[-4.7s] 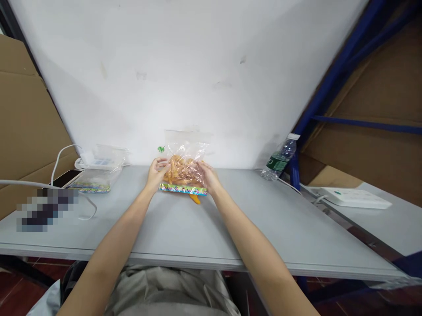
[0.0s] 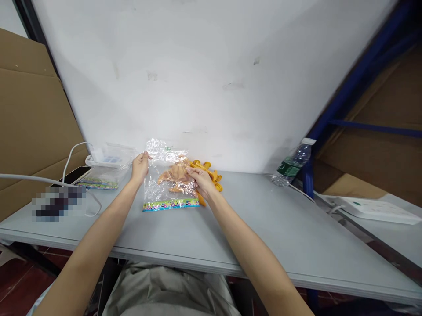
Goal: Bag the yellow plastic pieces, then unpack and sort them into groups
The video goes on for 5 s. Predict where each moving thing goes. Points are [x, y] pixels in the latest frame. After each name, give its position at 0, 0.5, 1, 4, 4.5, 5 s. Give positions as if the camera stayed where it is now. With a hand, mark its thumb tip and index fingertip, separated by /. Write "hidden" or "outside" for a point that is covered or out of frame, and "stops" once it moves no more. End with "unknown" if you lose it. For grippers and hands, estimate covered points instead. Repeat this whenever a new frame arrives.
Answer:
clear plastic bag with colorful strip: [170, 177] [176, 163] [128, 139] [107, 173] stops
left hand: [148, 149]/[150, 159] [162, 169]/[156, 152] [129, 165]/[140, 147] [89, 182]/[82, 170] [170, 180]/[171, 182] [172, 178]/[172, 183]
right hand: [185, 167]/[187, 172] [193, 156]/[194, 160] [179, 150]/[181, 150] [205, 178]/[201, 175] stops

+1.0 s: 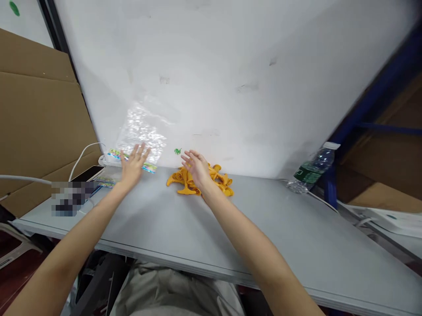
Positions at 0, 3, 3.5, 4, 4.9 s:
clear plastic bag with colorful strip: [140, 140] [120, 173] stops
yellow T-handle corkscrew: hidden [186, 188] [186, 188] [184, 184] [183, 169]
left hand: [140, 165]/[151, 149] [102, 181]/[96, 169] [180, 182]/[180, 184] [181, 180]/[181, 185] [183, 173]/[182, 165]
right hand: [189, 152]/[191, 152] [216, 182]/[210, 178] [216, 185]/[211, 180] [215, 183]/[210, 179] [207, 171]/[201, 167]

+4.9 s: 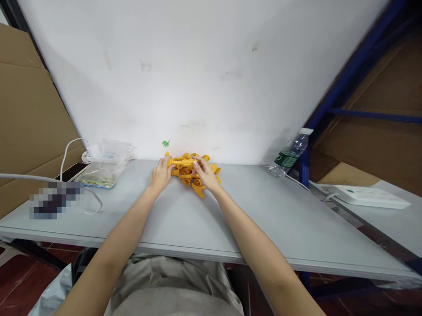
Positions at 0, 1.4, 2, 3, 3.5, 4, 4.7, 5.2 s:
yellow T-handle corkscrew: [171, 162] [173, 162] [171, 163] [170, 162] [171, 166] [173, 168] [150, 160] [144, 162]
yellow plastic cap: [187, 162] [186, 164] [184, 162] [183, 164] [183, 161] [184, 163] [227, 165] [222, 163]
left hand: [172, 165]/[171, 157] [174, 166]/[175, 158] [175, 166]/[172, 161] [170, 167]/[171, 159] [179, 167]/[172, 165] [175, 172]/[174, 169] [152, 166]/[152, 160] [146, 171]/[147, 163]
right hand: [194, 162]/[189, 158] [187, 168]/[190, 171] [188, 165]/[187, 168] [184, 167]/[184, 168] [190, 158]/[183, 161] [192, 158]/[186, 162] [224, 163]/[227, 163] [220, 165]/[222, 164]

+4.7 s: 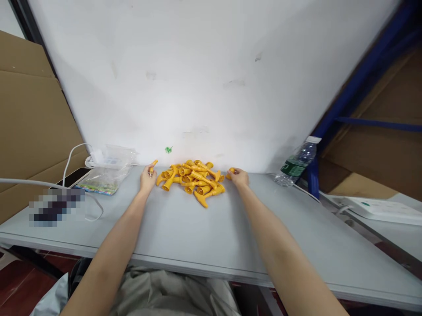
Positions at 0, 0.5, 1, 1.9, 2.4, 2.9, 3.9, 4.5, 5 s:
yellow T-handle corkscrew: [152, 166] [146, 168] [144, 169] [139, 168] stops
left hand: [154, 172]/[155, 167] [148, 177]/[149, 169] [143, 173]/[147, 170] [136, 174]/[142, 169] [136, 176]/[142, 169] [168, 165]/[173, 160] [179, 175]/[181, 168] [176, 173]/[178, 165] [180, 176]/[181, 170]
right hand: [228, 170]/[230, 170] [223, 172]/[225, 171] [223, 175]/[223, 172] [224, 175]/[227, 171] [225, 170]/[224, 173] [207, 171]/[204, 167] [194, 174]/[194, 165] [199, 174]/[195, 166] [196, 176]/[191, 168]

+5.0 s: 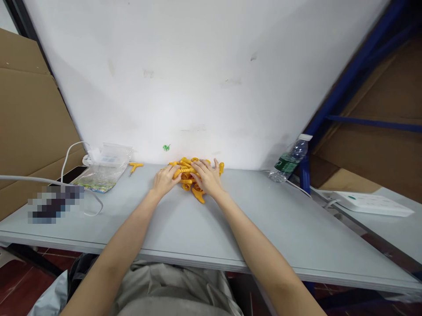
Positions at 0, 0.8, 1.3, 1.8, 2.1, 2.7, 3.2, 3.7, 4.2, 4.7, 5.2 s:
yellow T-handle corkscrew: [176, 172] [180, 175] [180, 180] [155, 164] [143, 161] [145, 163] [143, 163] [139, 164] stops
yellow plastic cap: [191, 170] [197, 170] [213, 165] [234, 174] [233, 173] [227, 168] stops
yellow T-handle corkscrew: hidden hidden hidden hidden hidden hidden hidden hidden [212, 173] [207, 159] [174, 165]
yellow plastic cap: hidden hidden hidden hidden hidden hidden hidden hidden [220, 176] [217, 163] [190, 166]
left hand: [178, 173]/[179, 167] [183, 178]/[183, 175] [185, 177]/[179, 179] [160, 163]/[158, 162] [157, 166]/[147, 158] [150, 169]/[150, 163] [145, 169]/[147, 164] [137, 174]/[140, 166] [136, 172]/[140, 167] [153, 162]/[154, 154] [175, 171]/[177, 162]
right hand: [193, 172]/[188, 165] [201, 170]/[193, 171] [211, 165]/[209, 164] [233, 174]/[237, 172] [230, 175]/[229, 177] [225, 174]/[223, 170] [225, 175]/[223, 171] [227, 175]/[225, 174] [213, 175]/[216, 172] [220, 166]/[213, 162] [198, 169]/[191, 164]

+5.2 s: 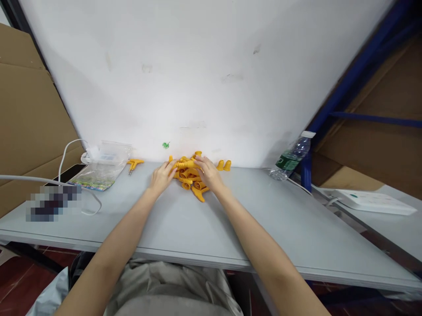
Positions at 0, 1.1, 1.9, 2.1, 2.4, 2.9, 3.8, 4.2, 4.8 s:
yellow T-handle corkscrew: [174, 163] [175, 171] [165, 166] [159, 158] [150, 160] [144, 160] [149, 161] [141, 158] [141, 161]
yellow plastic cap: [190, 164] [189, 168] [232, 159] [243, 169] [238, 172] [236, 167] stops
left hand: [175, 169]/[176, 160] [176, 174]/[176, 171] [166, 169]/[166, 165] [160, 163]/[159, 162] [156, 162]/[153, 165] [155, 164]/[146, 158] [151, 170]/[153, 161] [142, 169]/[147, 160] [140, 173]/[145, 166]
right hand: [198, 167]/[191, 162] [195, 168]/[188, 162] [229, 160]/[231, 157] [240, 169]/[243, 168] [239, 174]/[242, 173] [230, 173]/[231, 170] [247, 168]/[241, 169] [243, 169]/[238, 170] [242, 170]/[237, 171]

